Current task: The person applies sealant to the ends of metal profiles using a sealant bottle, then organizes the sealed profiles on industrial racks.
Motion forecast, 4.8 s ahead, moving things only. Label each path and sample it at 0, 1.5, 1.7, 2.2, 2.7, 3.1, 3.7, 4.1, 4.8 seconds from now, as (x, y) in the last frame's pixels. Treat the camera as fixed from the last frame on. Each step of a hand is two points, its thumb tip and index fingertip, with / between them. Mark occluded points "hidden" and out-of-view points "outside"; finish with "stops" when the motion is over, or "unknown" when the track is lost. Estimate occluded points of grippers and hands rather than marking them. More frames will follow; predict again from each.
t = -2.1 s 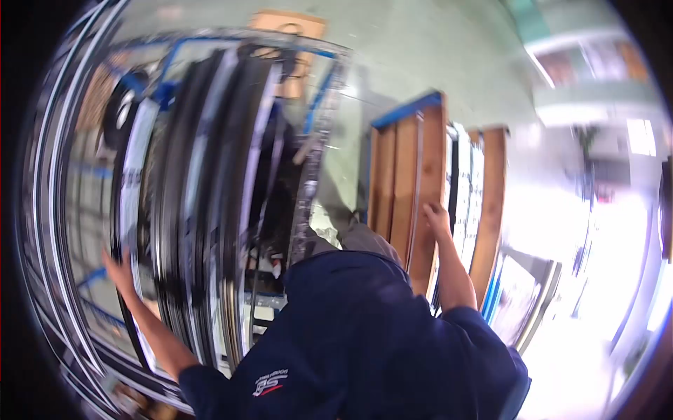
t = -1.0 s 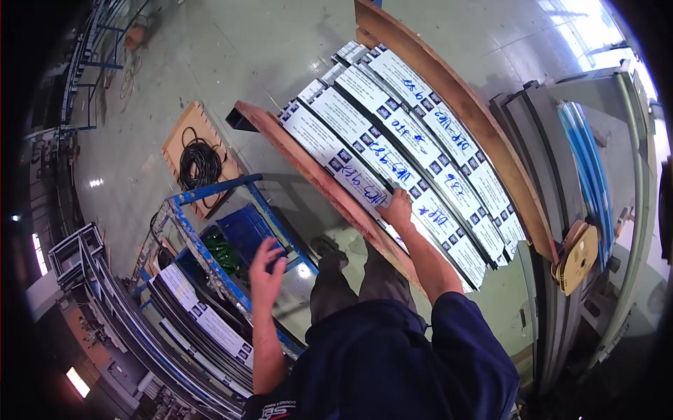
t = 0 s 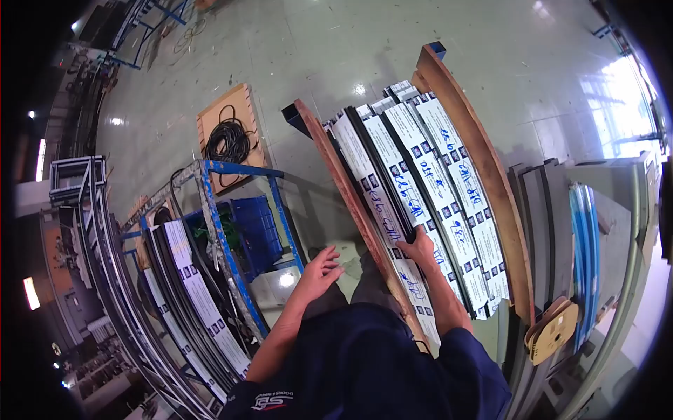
black profile bundle with white film: (391, 226) hidden (137, 334) (188, 334) (197, 334) (190, 330) (187, 325) stops

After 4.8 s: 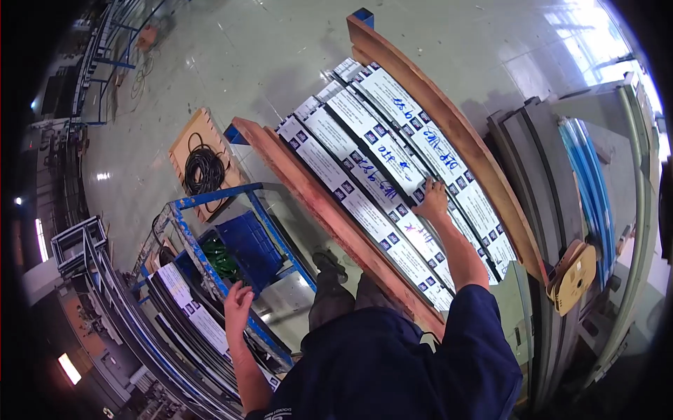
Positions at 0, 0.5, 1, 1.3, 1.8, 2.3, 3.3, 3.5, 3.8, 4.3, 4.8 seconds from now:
black profile bundle with white film: (412, 173) (393, 209) (132, 337) (108, 394) (167, 418) (204, 392) (226, 379) (221, 376) (218, 370) stops
left hand: (250, 293)/(242, 281) (381, 262)/(372, 234) outside/(119, 372) unknown
right hand: (414, 209)/(431, 177) (399, 250)/(421, 203) (191, 384)/(121, 350) (119, 406)/(109, 371) (191, 370)/(186, 353) (291, 295)/(311, 295) (271, 292)/(293, 282) (272, 291)/(295, 284) (284, 294)/(304, 293) (360, 262)/(367, 255) (371, 241)/(388, 219)

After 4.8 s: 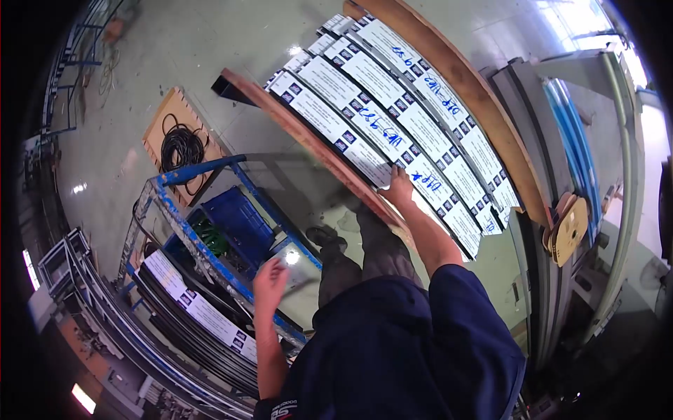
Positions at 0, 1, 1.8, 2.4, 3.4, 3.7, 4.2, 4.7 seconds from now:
wide stack of black profiles: (200, 320) (200, 320) (200, 320) (200, 320) (222, 359) (227, 354) (239, 352) (240, 349)
left hand: (284, 272)/(277, 261) (357, 239)/(349, 226) (335, 269)/(325, 261) (227, 367)/(222, 375) (216, 360)/(216, 355) (220, 361)/(219, 352) (226, 363)/(220, 352) (230, 364)/(223, 353)
right hand: (379, 192)/(395, 166) (395, 166)/(403, 131) (398, 164)/(404, 138) (317, 166)/(322, 139) (223, 353)/(230, 342) (229, 355)/(231, 337) (239, 354)/(240, 337) (244, 357)/(247, 346)

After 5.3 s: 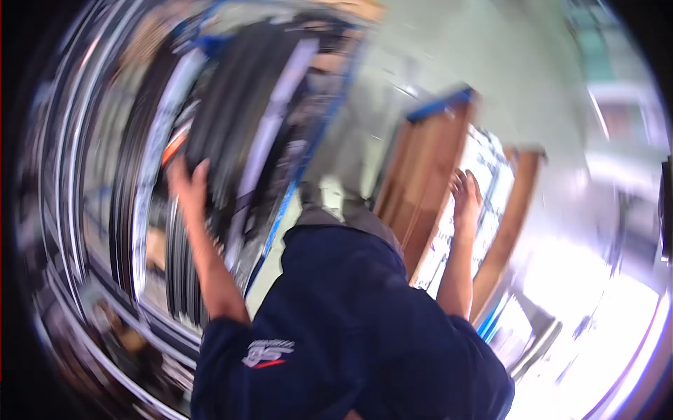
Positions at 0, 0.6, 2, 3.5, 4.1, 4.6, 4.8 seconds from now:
black profile bundle with white film: hidden (449, 222) (487, 242) (75, 190) (133, 184) (144, 206) (143, 191)
left hand: (205, 163)/(185, 155) (328, 181)/(321, 156) (483, 243)/(480, 238) (75, 218)/(42, 184) (137, 197)/(122, 169) (146, 201)/(132, 177) (149, 201)/(134, 180)
right hand: (466, 180)/(462, 172) (432, 239)/(455, 236) (481, 275)/(494, 262) (61, 181)/(61, 171) (182, 142)/(187, 144) (373, 170)/(375, 174) (370, 177)/(373, 183)

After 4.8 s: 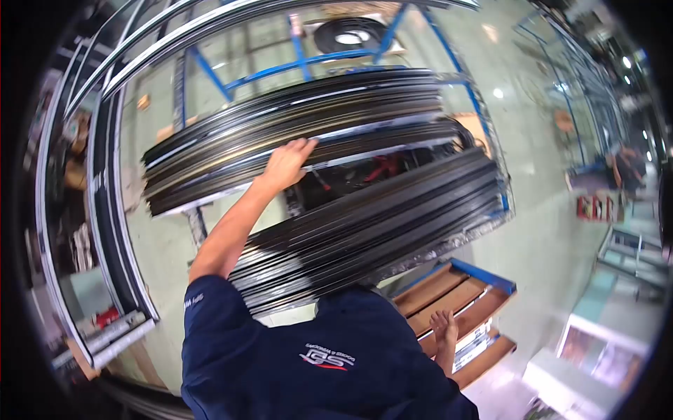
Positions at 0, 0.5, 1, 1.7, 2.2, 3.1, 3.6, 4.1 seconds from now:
black profile bundle with white film: (303, 153) (318, 150) (327, 148) stops
black profile bundle with white film: hidden hidden (425, 345) (425, 345) (425, 345) (467, 366) (554, 398) (513, 319)
left hand: (302, 171)/(316, 140) (306, 165)/(302, 160) (312, 174)/(305, 167) (373, 284)/(373, 268) (374, 308)/(371, 297) (471, 383)/(482, 364) (576, 416)/(590, 397) (624, 352)/(654, 286)
right hand: (453, 312)/(443, 312) (441, 331)/(432, 330) (431, 369)/(430, 367) (419, 341)/(432, 348) (419, 343)/(437, 345) (467, 389)/(476, 379) outside/(576, 411) (532, 395)/(607, 326)

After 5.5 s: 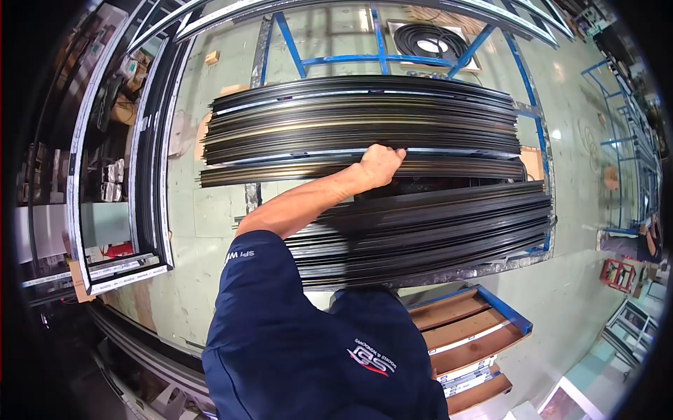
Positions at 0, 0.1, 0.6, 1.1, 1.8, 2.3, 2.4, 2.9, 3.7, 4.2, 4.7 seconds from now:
black profile bundle with white film: (366, 168) (367, 168) (438, 187) (438, 187) hidden hidden hidden hidden hidden hidden hidden
left hand: (387, 175)/(394, 156) (386, 175)/(393, 156) (384, 174)/(415, 152) (392, 164)/(411, 137) (467, 370)/(480, 353) stops
right hand: (436, 370)/(430, 367) (439, 368)/(431, 366) (428, 364)/(424, 362) (410, 395)/(409, 390) (404, 390)/(403, 393) (420, 374)/(423, 378) (419, 369)/(424, 375) (414, 366)/(419, 373) (401, 364)/(403, 369) stops

